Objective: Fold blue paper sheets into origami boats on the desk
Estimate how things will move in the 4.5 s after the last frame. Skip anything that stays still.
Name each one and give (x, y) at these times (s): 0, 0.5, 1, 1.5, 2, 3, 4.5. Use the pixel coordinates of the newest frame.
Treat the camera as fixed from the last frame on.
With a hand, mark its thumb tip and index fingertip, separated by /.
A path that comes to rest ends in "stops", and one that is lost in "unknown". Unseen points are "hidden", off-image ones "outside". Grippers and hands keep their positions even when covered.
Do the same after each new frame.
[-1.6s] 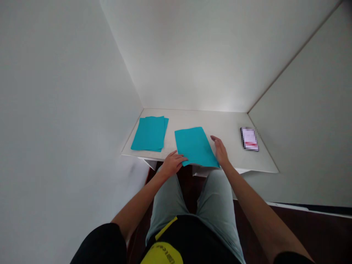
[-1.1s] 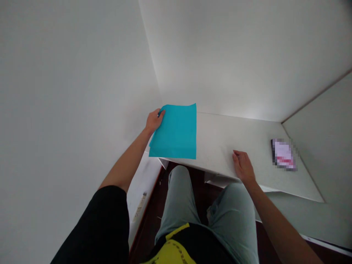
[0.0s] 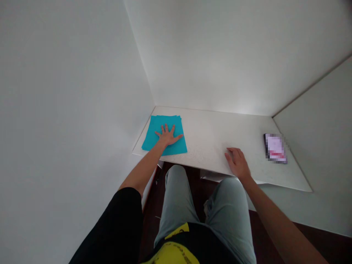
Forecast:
blue paper sheet: (166, 136) (166, 137) (168, 134) (203, 154) (220, 164) (217, 153) (213, 152)
left hand: (182, 135)/(173, 126) (176, 160)/(174, 147) (169, 150)/(170, 149) (216, 174)/(216, 174) (223, 189)/(224, 174) (214, 161)/(214, 149) (210, 155)/(198, 139)
right hand: (226, 154)/(226, 150) (226, 154)/(225, 149) (226, 154)/(225, 149) (230, 163)/(228, 149) (231, 179)/(225, 168) (215, 159)/(214, 146) (222, 151)/(225, 141)

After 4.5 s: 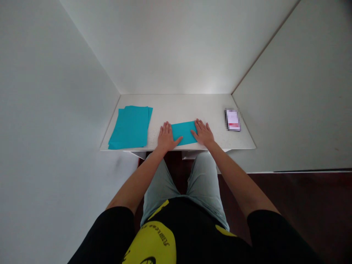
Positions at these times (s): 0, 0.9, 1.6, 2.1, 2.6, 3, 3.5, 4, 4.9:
blue paper sheet: (184, 133) (185, 133) (180, 133) (182, 139) (184, 143) (185, 136) (187, 139) (185, 139) (184, 138)
left hand: (182, 136)/(170, 123) (189, 136)/(185, 125) (172, 129)/(163, 120) (188, 155)/(186, 136) (169, 149)/(173, 141) (168, 126)/(165, 121) (185, 142)/(180, 132) (184, 140)/(179, 129) (188, 140)/(185, 128)
right hand: (192, 130)/(194, 121) (193, 130)/(195, 121) (192, 134)/(189, 127) (192, 155)/(194, 139) (198, 152)/(193, 142) (197, 132)/(196, 134) (196, 135)/(195, 131) (188, 153)/(188, 141) (184, 146)/(187, 134)

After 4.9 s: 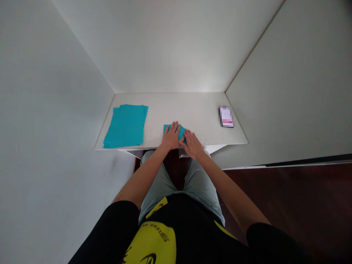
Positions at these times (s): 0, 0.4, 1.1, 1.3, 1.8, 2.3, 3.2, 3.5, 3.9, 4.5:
right hand: (180, 143)/(183, 132) (167, 160)/(167, 147) (165, 162)/(167, 152) (164, 164)/(163, 157) (164, 163)/(166, 154) (165, 162)/(164, 156) (166, 162)/(166, 155) (165, 162)/(167, 153) (166, 161)/(166, 155) (166, 161)/(167, 152)

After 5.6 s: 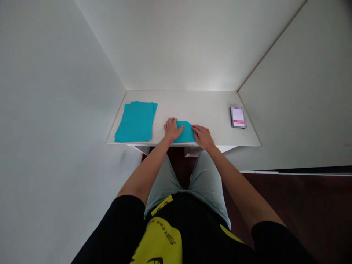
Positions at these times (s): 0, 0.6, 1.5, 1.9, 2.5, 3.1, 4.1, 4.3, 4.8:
left hand: (182, 127)/(178, 120) (185, 131)/(184, 125) (190, 144)/(188, 133) (183, 145)/(181, 134) (180, 136)/(180, 131) (187, 148)/(190, 136) (175, 131)/(173, 128) (185, 136)/(185, 129) (197, 141)/(199, 133)
right hand: (194, 134)/(190, 128) (193, 134)/(190, 128) (180, 132)/(177, 126) (180, 132)/(180, 123) (198, 135)/(195, 128) (183, 145)/(184, 133) (203, 131)/(205, 133) (200, 133)/(202, 130) (205, 137)/(204, 129)

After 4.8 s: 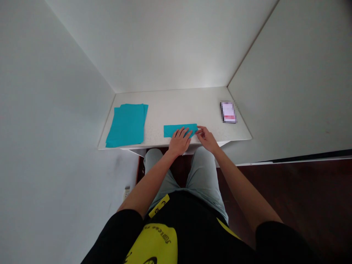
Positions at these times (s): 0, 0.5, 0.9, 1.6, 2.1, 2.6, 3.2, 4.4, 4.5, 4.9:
blue paper sheet: (181, 133) (182, 133) (182, 133) (183, 136) (183, 136) (182, 135) (183, 139) (184, 143) (179, 132) (178, 130)
left hand: (190, 139)/(192, 131) (190, 140)/(192, 131) (188, 145)/(188, 133) (169, 145)/(173, 141) (169, 139)/(170, 136) (169, 137)/(165, 129) (168, 137)/(171, 134) (168, 142)/(170, 140) (166, 137)/(165, 136) (167, 134)/(166, 132)
right hand: (197, 134)/(196, 126) (196, 139)/(192, 133) (193, 137)/(191, 131) (195, 138)/(193, 133) (195, 137)/(193, 134) (194, 131)/(190, 125) (194, 131)/(191, 129) (193, 142)/(192, 139) (193, 138)/(193, 140) (193, 131)/(194, 133)

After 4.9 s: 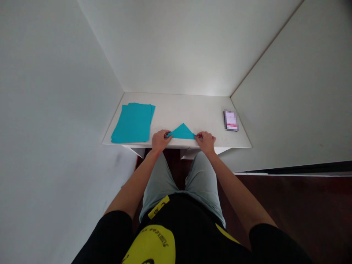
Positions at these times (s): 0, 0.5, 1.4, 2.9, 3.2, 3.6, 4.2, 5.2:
blue paper sheet: (183, 133) (184, 133) (184, 138) (191, 131) (184, 137) stops
left hand: (171, 136)/(170, 133) (173, 138)/(174, 136) (177, 145)/(176, 141) (184, 143)/(183, 145) (178, 137)/(176, 128) (173, 134)/(174, 133) (175, 137)/(177, 137) (182, 138)/(182, 127)
right hand: (196, 135)/(197, 137) (198, 134)/(197, 135) (193, 145)/(192, 140) (190, 132)/(190, 130) (190, 134)/(186, 128) (193, 135)/(190, 134) (195, 136)/(192, 135) (188, 142)/(187, 134)

